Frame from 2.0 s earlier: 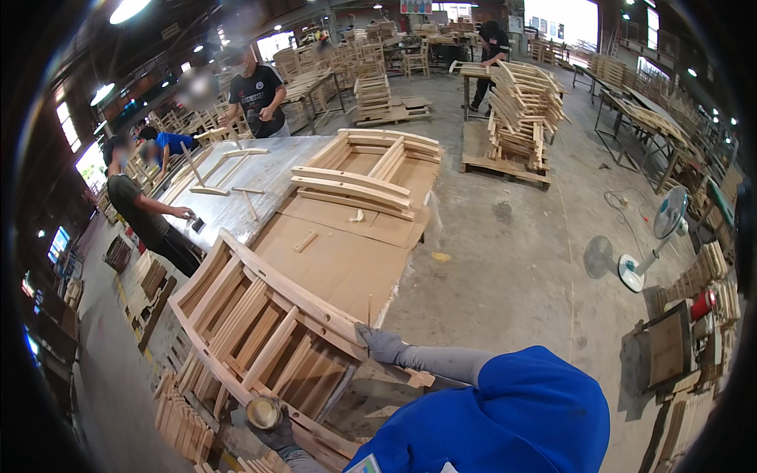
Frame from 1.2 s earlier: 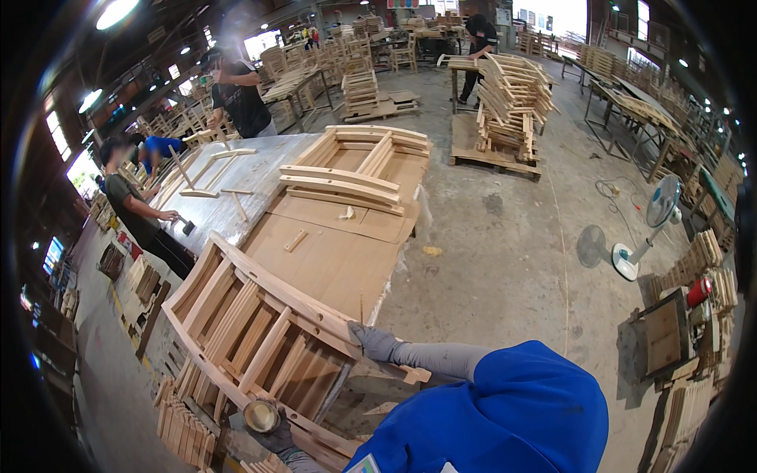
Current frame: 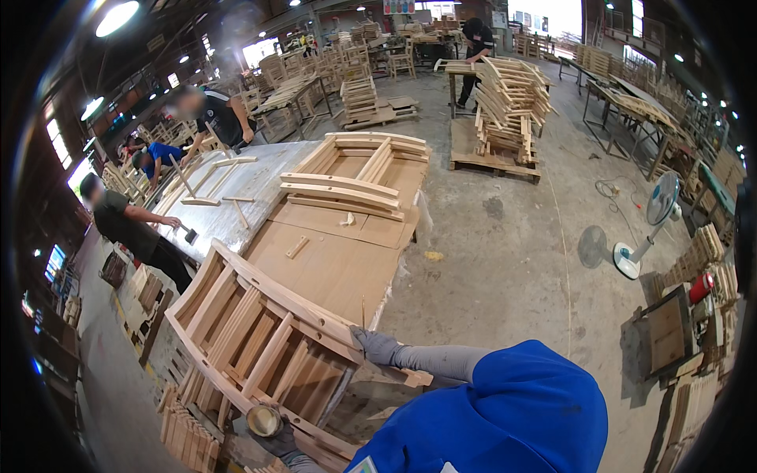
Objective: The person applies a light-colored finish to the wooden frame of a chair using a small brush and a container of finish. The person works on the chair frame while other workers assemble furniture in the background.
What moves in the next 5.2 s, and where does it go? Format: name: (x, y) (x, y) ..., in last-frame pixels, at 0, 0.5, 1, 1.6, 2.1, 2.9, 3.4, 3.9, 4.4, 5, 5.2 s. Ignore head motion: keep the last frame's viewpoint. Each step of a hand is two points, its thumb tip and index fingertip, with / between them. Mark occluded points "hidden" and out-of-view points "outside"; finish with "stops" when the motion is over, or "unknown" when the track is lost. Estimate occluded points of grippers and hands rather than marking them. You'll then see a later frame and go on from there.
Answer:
thin wooden-handled brush: (364, 318) (363, 318) (350, 330) (356, 323) (362, 317) stops
left hand: (245, 428)/(250, 409) (245, 428)/(248, 409) (242, 429)/(249, 411) (248, 411)/(260, 394) (247, 414)/(261, 395) (245, 428)/(251, 408) stops

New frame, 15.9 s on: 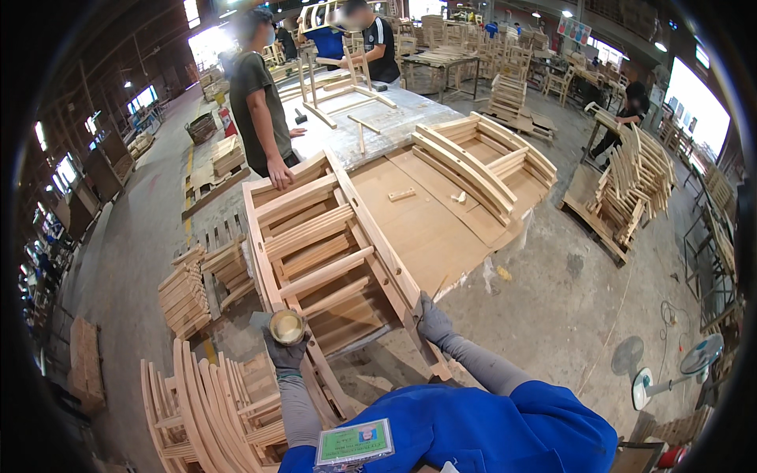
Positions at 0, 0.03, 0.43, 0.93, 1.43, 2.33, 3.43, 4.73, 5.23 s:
small cup of cream-colored finish: (286, 328) (286, 328) (285, 328) (284, 328) (284, 328) (283, 328) (280, 328) (287, 325) (294, 351)
thin wooden-handled brush: (439, 290) (438, 290) (438, 290) (437, 290) (436, 291) (433, 292) (432, 293) (441, 290) (448, 255)
flat gray-green scraper: (260, 320) (260, 321) (259, 320) (259, 321) (258, 321) (258, 321) (255, 320) (261, 320) (263, 349)
left hand: (261, 326)/(279, 310) (261, 326)/(280, 310) (261, 325)/(280, 310) (260, 326)/(278, 311) (261, 326)/(277, 310) (261, 325)/(279, 310) (258, 324)/(277, 310) (266, 325)/(284, 309) (268, 359)/(287, 333)
right hand: (417, 317)/(424, 290) (417, 317)/(425, 289) (415, 317)/(425, 289) (416, 318)/(424, 290) (415, 319)/(423, 291) (419, 318)/(421, 291) (414, 316)/(420, 290) (418, 312)/(425, 290) (443, 253)/(435, 243)

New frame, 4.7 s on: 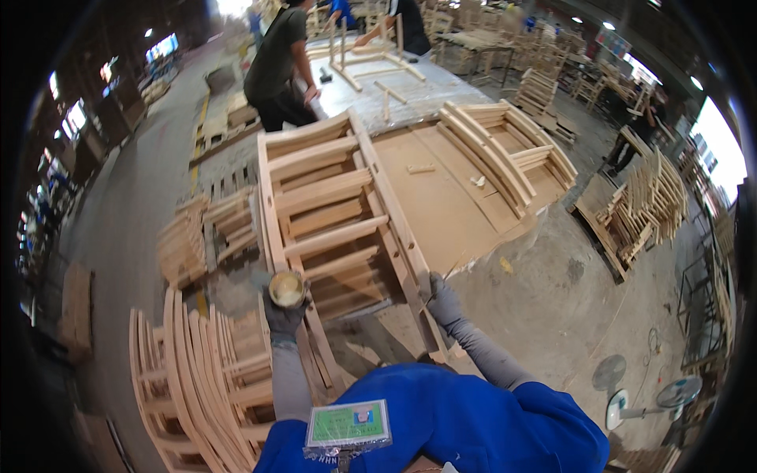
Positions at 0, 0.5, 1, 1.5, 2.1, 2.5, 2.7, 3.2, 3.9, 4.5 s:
small cup of cream-colored finish: (286, 289) (293, 318) (336, 343) (320, 334) (289, 359) (291, 364) (288, 363) (299, 327) (361, 294) (340, 309)
thin wooden-handled brush: (450, 272) (470, 238) (395, 289) (348, 284) (281, 257) (274, 273) (277, 274) (317, 276) (401, 274) (434, 233)
flat gray-green scraper: (260, 280) (260, 312) (278, 342) (273, 334) (255, 362) (255, 367) (253, 365) (256, 327) (321, 281) (301, 294)
left hand: (264, 286)/(285, 271) (265, 324)/(287, 297) (312, 354)/(302, 338) (296, 353)/(291, 324) (264, 370)/(274, 349) (265, 381)/(271, 362) (262, 379)/(268, 360) (280, 340)/(278, 325) (327, 290)/(349, 279) (304, 305)/(329, 292)
right hand: (423, 291)/(433, 270) (467, 235)/(458, 224) (382, 313)/(376, 297) (349, 281)/(346, 278) (275, 271)/(280, 266) (272, 291)/(276, 285) (275, 288)/(279, 282) (313, 299)/(303, 288) (412, 260)/(407, 261) (420, 235)/(425, 235)

